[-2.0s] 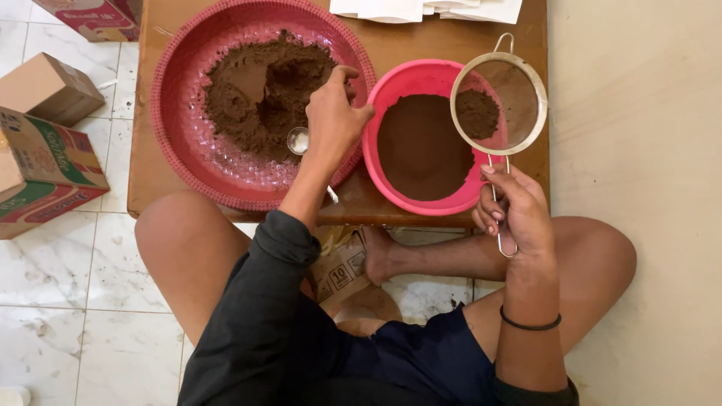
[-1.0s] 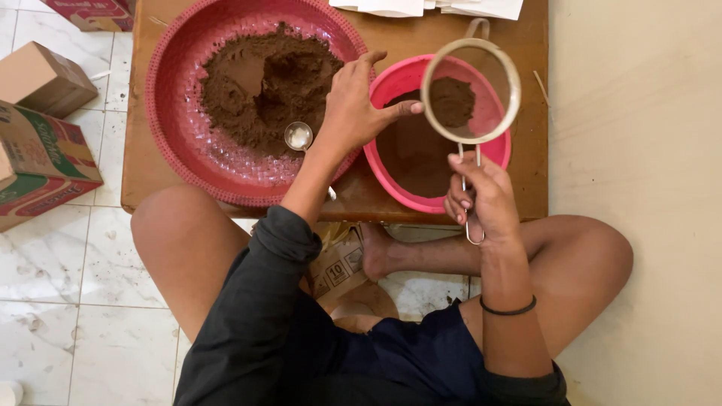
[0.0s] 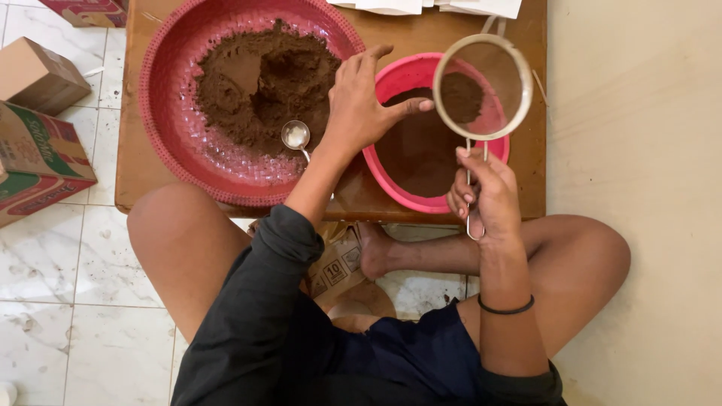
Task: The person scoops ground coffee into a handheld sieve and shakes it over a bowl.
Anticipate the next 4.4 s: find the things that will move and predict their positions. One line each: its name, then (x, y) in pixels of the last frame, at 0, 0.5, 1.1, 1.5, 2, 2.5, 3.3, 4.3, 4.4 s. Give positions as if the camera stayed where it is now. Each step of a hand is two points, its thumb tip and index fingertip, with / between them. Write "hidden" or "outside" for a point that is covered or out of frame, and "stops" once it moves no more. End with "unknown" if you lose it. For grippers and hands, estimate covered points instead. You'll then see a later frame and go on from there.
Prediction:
metal mesh sieve with wire handle: (483, 92) (481, 98) (470, 100) (469, 100) (469, 101) (472, 103) (471, 103) (462, 103) (459, 103)
left hand: (430, 106)/(387, 48) (429, 108)/(388, 47) (425, 108)/(383, 48) (420, 107)/(379, 46) (417, 112)/(381, 49) stops
right hand: (466, 153)/(462, 158) (469, 160)/(465, 167) (463, 165)/(463, 173) (464, 169)/(463, 175) (473, 173)/(468, 178) (472, 178)/(465, 180) (467, 178)/(463, 181) (457, 169)/(454, 175) (454, 171)/(454, 175)

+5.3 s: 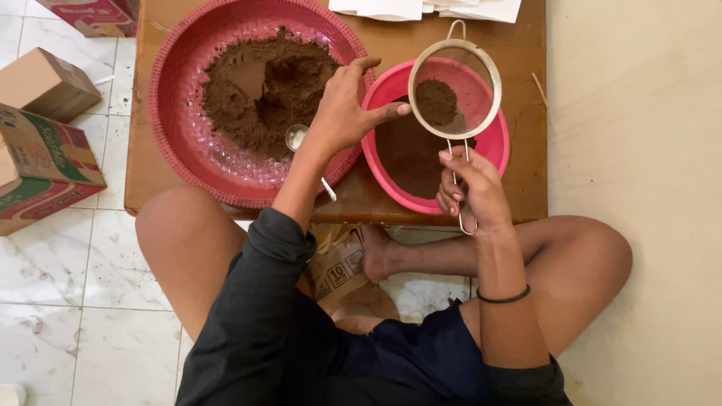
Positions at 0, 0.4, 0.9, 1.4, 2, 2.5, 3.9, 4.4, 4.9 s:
metal mesh sieve with wire handle: (455, 95) (440, 103) (449, 105) (457, 103) (459, 105) (477, 107) (470, 109) stops
left hand: (407, 110)/(371, 61) (407, 112)/(371, 62) (407, 113)/(371, 62) (406, 112)/(370, 64) (412, 119)/(380, 68) (426, 137)/(399, 64) (420, 129)/(391, 66) (419, 128)/(395, 65) (416, 124)/(390, 64)
right hand: (450, 156)/(447, 160) (441, 163)/(440, 170) (447, 170)/(447, 174) (449, 169)/(449, 172) (454, 174)/(453, 177) (473, 179)/(471, 180) (465, 182)/(462, 186) (465, 180)/(459, 179) (463, 180)/(458, 180)

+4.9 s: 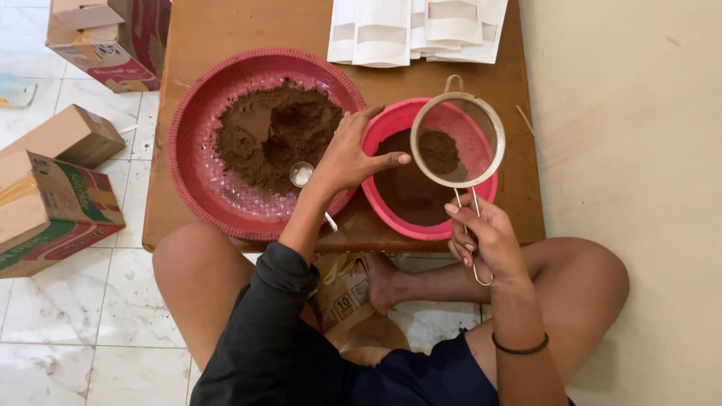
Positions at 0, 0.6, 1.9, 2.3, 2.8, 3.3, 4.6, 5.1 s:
metal mesh sieve with wire handle: (458, 145) (458, 147) (435, 136) (434, 131) (440, 129) (433, 133) (443, 146) (440, 149)
left hand: (409, 159)/(385, 107) (408, 162)/(383, 110) (397, 154)/(370, 108) (399, 150)/(369, 107) (402, 141)/(363, 96) (400, 142)/(364, 100) (399, 151)/(373, 113) (399, 154)/(377, 119)
right hand: (454, 209)/(451, 209) (453, 209)/(449, 210) (438, 189)/(431, 195) (436, 177)/(429, 187) (436, 177)/(432, 182) (435, 185)/(431, 190) (444, 203)/(438, 204) (442, 207)/(437, 207)

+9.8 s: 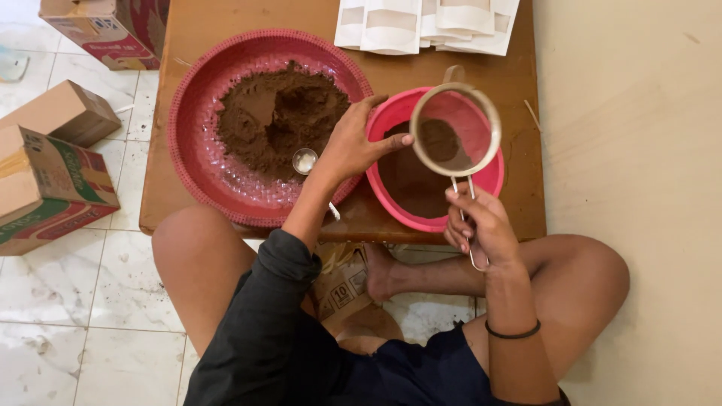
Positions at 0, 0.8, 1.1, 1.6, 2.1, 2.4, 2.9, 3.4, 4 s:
metal mesh sieve with wire handle: (456, 134) (447, 138) (457, 132) (452, 124) (446, 121) (443, 124) (445, 126) (448, 126) (450, 141)
right hand: (455, 194)/(448, 195) (447, 194)/(441, 196) (450, 187)/(444, 188) (444, 180)/(439, 178) (441, 182)/(435, 180) (439, 185)/(435, 184) (445, 185)/(439, 182) (445, 185)/(438, 183) (454, 205)/(446, 206)

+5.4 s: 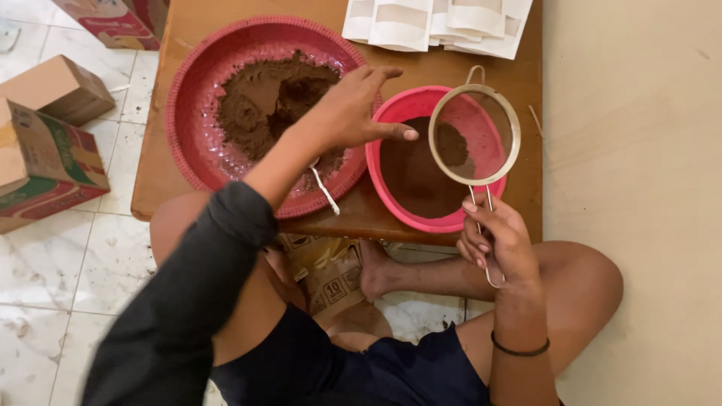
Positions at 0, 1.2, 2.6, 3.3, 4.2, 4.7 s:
metal mesh sieve with wire handle: (475, 140) (455, 120) (459, 122) (466, 126) (475, 137) (477, 140)
left hand: (414, 139)/(398, 68) (413, 122)/(391, 73) (407, 127)/(382, 74) (408, 130)/(387, 76) (416, 135)/(398, 78) (427, 141)/(411, 79)
right hand: (474, 206)/(470, 210) (444, 188)/(444, 187) (447, 192)/(444, 189) (457, 197)/(452, 190) (477, 199)/(466, 206) (488, 198)/(476, 210)

